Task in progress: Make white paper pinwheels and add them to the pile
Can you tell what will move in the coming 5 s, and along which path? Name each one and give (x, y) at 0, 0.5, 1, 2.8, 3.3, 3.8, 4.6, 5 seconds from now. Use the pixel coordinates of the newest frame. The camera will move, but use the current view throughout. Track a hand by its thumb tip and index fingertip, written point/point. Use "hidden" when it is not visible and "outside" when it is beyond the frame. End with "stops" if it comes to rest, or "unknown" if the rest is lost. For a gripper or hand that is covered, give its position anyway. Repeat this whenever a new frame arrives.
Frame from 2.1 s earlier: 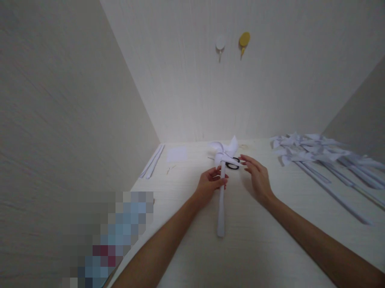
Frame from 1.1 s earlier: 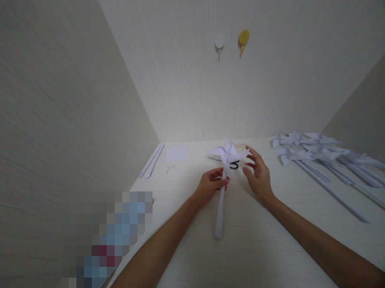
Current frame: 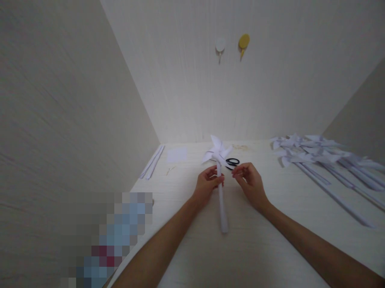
white paper pinwheel: (219, 171) (210, 168) (214, 165) (346, 156) (353, 153) stops
left hand: (224, 178)/(220, 167) (217, 171)/(211, 163) (222, 175)/(214, 165) (220, 178)/(219, 172) (221, 179)/(221, 174) (221, 181)/(223, 178) (183, 158)/(180, 156) (181, 159)/(180, 158)
right hand: (236, 175)/(235, 172) (217, 193)/(223, 194) (231, 184)/(231, 186) (373, 161)/(372, 163) (242, 169)/(240, 181) (233, 169)/(233, 179) (231, 170)/(230, 178) (230, 171)/(230, 179)

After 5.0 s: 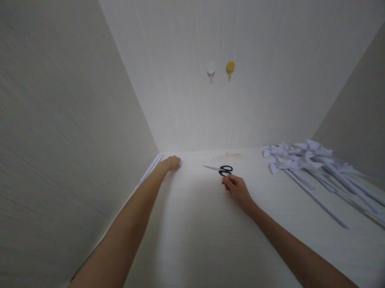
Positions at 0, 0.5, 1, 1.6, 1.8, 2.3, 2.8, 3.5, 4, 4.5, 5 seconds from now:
white paper square: (180, 162) (182, 163) (181, 162) (181, 160) (187, 154) (220, 175) (218, 189) (219, 189) (212, 178) (212, 176) (211, 174)
white paper square: hidden hidden hidden hidden hidden hidden hidden (214, 186) (193, 133) (185, 161) (177, 160)
left hand: (179, 167)/(178, 166) (178, 166)/(178, 166) (177, 165)/(177, 165) (177, 160)/(176, 161) (183, 156)/(182, 156) (231, 189)/(224, 193) (220, 181)/(213, 190) (217, 184)/(213, 186) (186, 140)/(186, 140) (183, 161)/(182, 162) (201, 163)/(202, 171)
right hand: (223, 178)/(223, 185) (223, 177)/(223, 185) (223, 178)/(223, 185) (223, 178)/(223, 185) (221, 177)/(222, 185) (224, 176)/(223, 184) (217, 191)/(223, 193) (218, 190)/(222, 189) (222, 181)/(227, 183) (221, 178)/(224, 180) (221, 177)/(224, 180)

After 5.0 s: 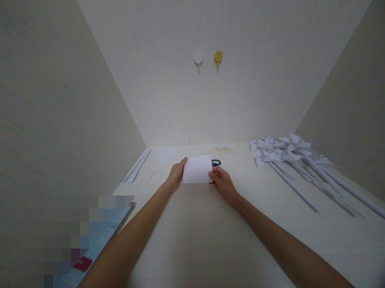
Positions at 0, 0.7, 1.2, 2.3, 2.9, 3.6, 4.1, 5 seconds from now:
white paper square: (197, 170) (196, 179) (201, 185) (204, 191) (207, 190) (207, 190) (207, 190) (208, 193)
left hand: (188, 159)/(190, 167) (190, 172)/(185, 178) (197, 180)/(199, 183) (198, 187)/(199, 179) (204, 195)/(208, 189) (207, 196)/(207, 189) (207, 196)/(207, 190) (209, 202)/(207, 190)
right hand: (208, 173)/(211, 175) (210, 182)/(208, 183) (207, 183)/(209, 187) (210, 183)/(211, 189) (211, 183)/(212, 189) (211, 182)/(213, 187) (211, 182)/(213, 186) (211, 186)/(209, 186)

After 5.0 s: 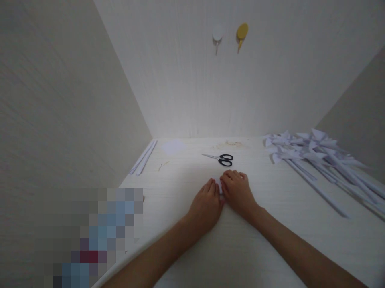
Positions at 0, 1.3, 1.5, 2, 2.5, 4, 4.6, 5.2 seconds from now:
white paper square: (220, 189) (222, 180) (221, 178) (211, 176) (216, 176) (224, 179) (218, 178) (216, 177)
left hand: (223, 198)/(220, 185) (225, 197)/(223, 180) (226, 199)/(223, 181) (206, 200)/(200, 182) (221, 202)/(217, 183) (222, 200)/(218, 184) (206, 203)/(202, 182) (208, 202)/(207, 184)
right hand: (224, 181)/(221, 182) (224, 197)/(221, 180) (222, 197)/(222, 180) (220, 200)/(222, 181) (219, 202)/(215, 182) (245, 199)/(236, 183) (244, 200)/(235, 184) (211, 205)/(207, 184)

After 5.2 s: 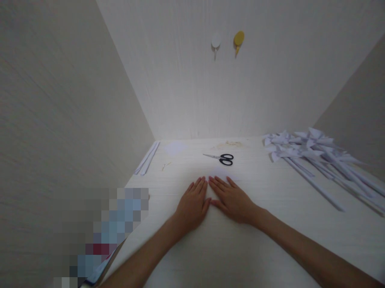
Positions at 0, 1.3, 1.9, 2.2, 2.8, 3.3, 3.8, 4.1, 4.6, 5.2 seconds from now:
white paper square: (217, 175) (223, 175) (225, 173) (225, 171) (221, 173) (220, 182) (220, 184) (220, 187) (224, 195) (224, 196)
left hand: (210, 199)/(209, 182) (219, 186)/(218, 176) (218, 180)/(215, 173) (219, 178)/(216, 173) (215, 172)/(212, 170) (216, 178)/(205, 162) (213, 181)/(211, 162) (216, 185)/(218, 172) (217, 196)/(226, 196) (217, 203)/(225, 197)
right hand: (213, 202)/(208, 182) (231, 181)/(227, 172) (236, 172)/(239, 175) (238, 172)/(241, 175) (237, 179)/(236, 180) (231, 193)/(225, 192) (231, 198)/(225, 196) (228, 199)/(223, 200) (229, 191)/(225, 196) (227, 188)/(226, 188)

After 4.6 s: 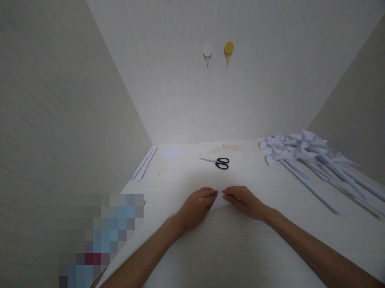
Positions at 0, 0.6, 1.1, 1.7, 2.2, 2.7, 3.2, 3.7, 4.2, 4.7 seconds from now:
left hand: (213, 201)/(221, 201) (212, 208)/(221, 202) (207, 200)/(217, 191) (204, 202)/(218, 194) (202, 204)/(220, 195) (203, 205)/(220, 196) (202, 204)/(221, 195) (205, 202)/(221, 196) stops
right hand: (224, 196)/(220, 201) (222, 193)/(222, 192) (223, 189)/(225, 189) (222, 187)/(224, 187) (223, 187)/(226, 186) (226, 187)/(228, 187) (226, 187)/(228, 187) (226, 187)/(227, 188) (228, 223)/(219, 201) (219, 247)/(206, 215)

